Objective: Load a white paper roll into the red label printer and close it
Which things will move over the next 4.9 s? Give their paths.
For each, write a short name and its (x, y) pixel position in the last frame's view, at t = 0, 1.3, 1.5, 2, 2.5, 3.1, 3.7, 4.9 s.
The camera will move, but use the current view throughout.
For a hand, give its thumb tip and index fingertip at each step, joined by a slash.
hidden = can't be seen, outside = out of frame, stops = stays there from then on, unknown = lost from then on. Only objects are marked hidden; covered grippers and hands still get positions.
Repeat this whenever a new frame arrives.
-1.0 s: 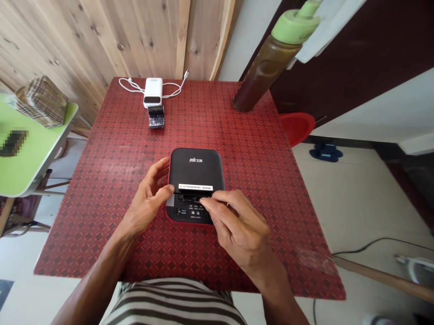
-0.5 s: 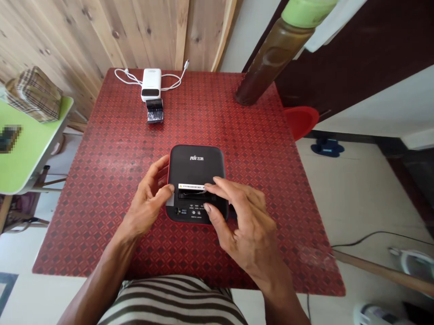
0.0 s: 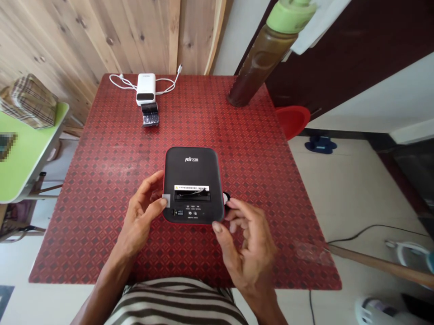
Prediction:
small black roll with white ends: hidden (190, 171) (190, 171) (187, 177) (190, 172) (258, 147) (222, 167) (222, 165)
left hand: (166, 195)/(164, 173) (166, 195)/(166, 173) (160, 194)/(164, 174) (154, 191)/(164, 178) (155, 192)/(164, 179) (157, 191)/(163, 178) (158, 190)/(163, 177) (161, 192)/(164, 180)
right hand: (218, 219)/(227, 200) (231, 205)/(229, 183) (216, 177)/(207, 165) (193, 179)/(188, 178) (192, 176)/(191, 175) (243, 149)/(253, 153) (214, 173)/(218, 167) (227, 203)/(220, 195)

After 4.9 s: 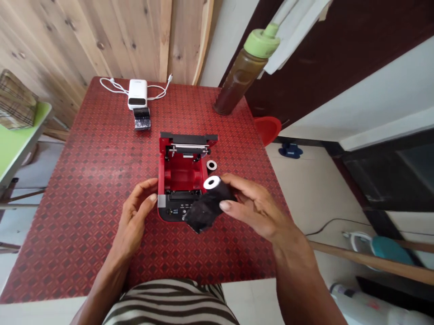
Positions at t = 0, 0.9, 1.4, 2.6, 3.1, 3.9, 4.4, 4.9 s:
thicker black roll with white ends: (216, 190) (180, 183) (178, 182) (184, 186) hidden hidden hidden (183, 181)
left hand: (156, 192)/(158, 181) (158, 192)/(160, 183) (159, 194)/(160, 184) (168, 154)/(164, 159) (170, 185)/(163, 162) (159, 197)/(158, 174) (163, 195)/(160, 174) (162, 195)/(161, 174)
right hand: (219, 199)/(211, 193) (187, 177)/(184, 182) (189, 184)/(177, 186) (196, 201)/(191, 203) (198, 200)/(194, 199) (215, 213)/(217, 190) (211, 222)/(204, 192) (210, 221)/(204, 191)

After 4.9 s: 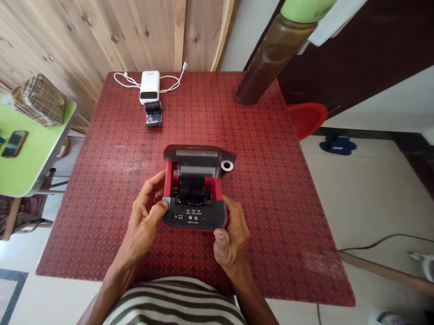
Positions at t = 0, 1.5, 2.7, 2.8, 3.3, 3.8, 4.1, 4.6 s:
small black roll with white ends: (227, 166) (227, 166) (227, 166) (227, 166) (227, 166) (241, 166) (276, 187) (184, 182)
thicker black roll with white ends: (191, 183) (185, 180) (228, 210) (228, 211) (228, 210) (228, 210) (228, 210) hidden
right hand: (219, 231)/(215, 195) (193, 177)/(190, 178) (222, 214)/(216, 203) (221, 215)/(214, 202) (238, 187)/(237, 175) (229, 170)/(236, 163) (263, 197)/(256, 175) (197, 185)/(189, 179)

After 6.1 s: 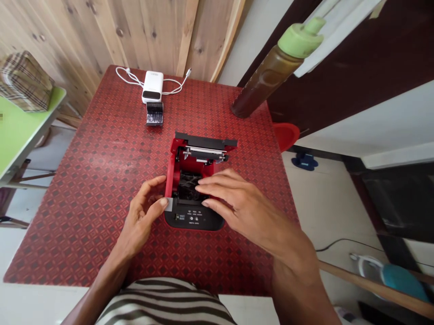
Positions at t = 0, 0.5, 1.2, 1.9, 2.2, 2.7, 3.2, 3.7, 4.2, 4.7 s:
small black roll with white ends: (190, 183) (191, 183) (192, 185) hidden hidden hidden hidden hidden (195, 173) (189, 185)
left hand: (168, 194)/(167, 180) (168, 195)/(167, 180) (165, 157)/(165, 137) (180, 186)/(171, 162) (181, 185)/(174, 163) (171, 187)/(169, 167) (171, 198)/(168, 175) stops
right hand: (203, 195)/(192, 193) (197, 192)/(197, 208) (212, 201)/(200, 203) (213, 209)/(200, 205) (215, 203)/(210, 189) (225, 209)/(222, 193) (216, 226)/(233, 204) (215, 225)/(234, 202) (235, 204)/(230, 187) (197, 180)/(190, 184)

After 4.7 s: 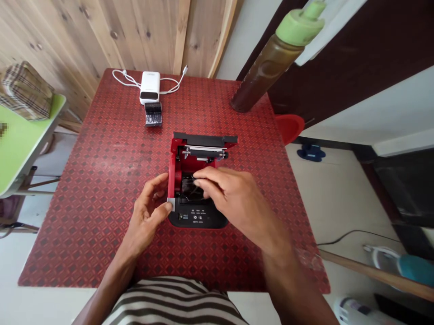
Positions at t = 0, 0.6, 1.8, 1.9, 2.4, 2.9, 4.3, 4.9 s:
small black roll with white ends: (191, 184) (190, 176) (225, 173) stops
thicker black roll with white ends: (227, 209) (227, 209) (227, 209) (227, 209) (226, 210) (270, 216) (190, 181) (189, 183)
right hand: (198, 179)/(192, 183) (194, 177)/(189, 176) (218, 182)/(219, 172) (225, 186)/(224, 171) (220, 214)/(219, 204) (261, 232)/(252, 210) (199, 177)/(185, 181) (194, 189)/(199, 208)

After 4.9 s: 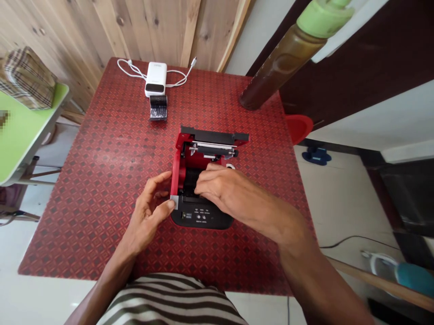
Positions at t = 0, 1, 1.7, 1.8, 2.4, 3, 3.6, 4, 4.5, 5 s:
thicker black roll with white ends: (193, 181) (197, 182) hidden hidden hidden hidden hidden (198, 168) (198, 168) (194, 177)
left hand: (175, 196)/(174, 174) (183, 151)/(178, 128) (189, 173)/(179, 148) (188, 181)/(176, 154) (187, 184)/(179, 160) (175, 198)/(172, 175) (177, 196)/(174, 174) (175, 198)/(173, 174) (168, 196)/(171, 176) (168, 194)/(171, 176)
right hand: (198, 187)/(202, 207) (213, 208)/(199, 208) (220, 213)/(211, 208) (220, 213)/(212, 209) (210, 209)/(211, 196) (218, 232)/(235, 201) (209, 229)/(233, 201) (225, 227)/(232, 200) (224, 167)/(221, 161) (196, 180)/(192, 182)

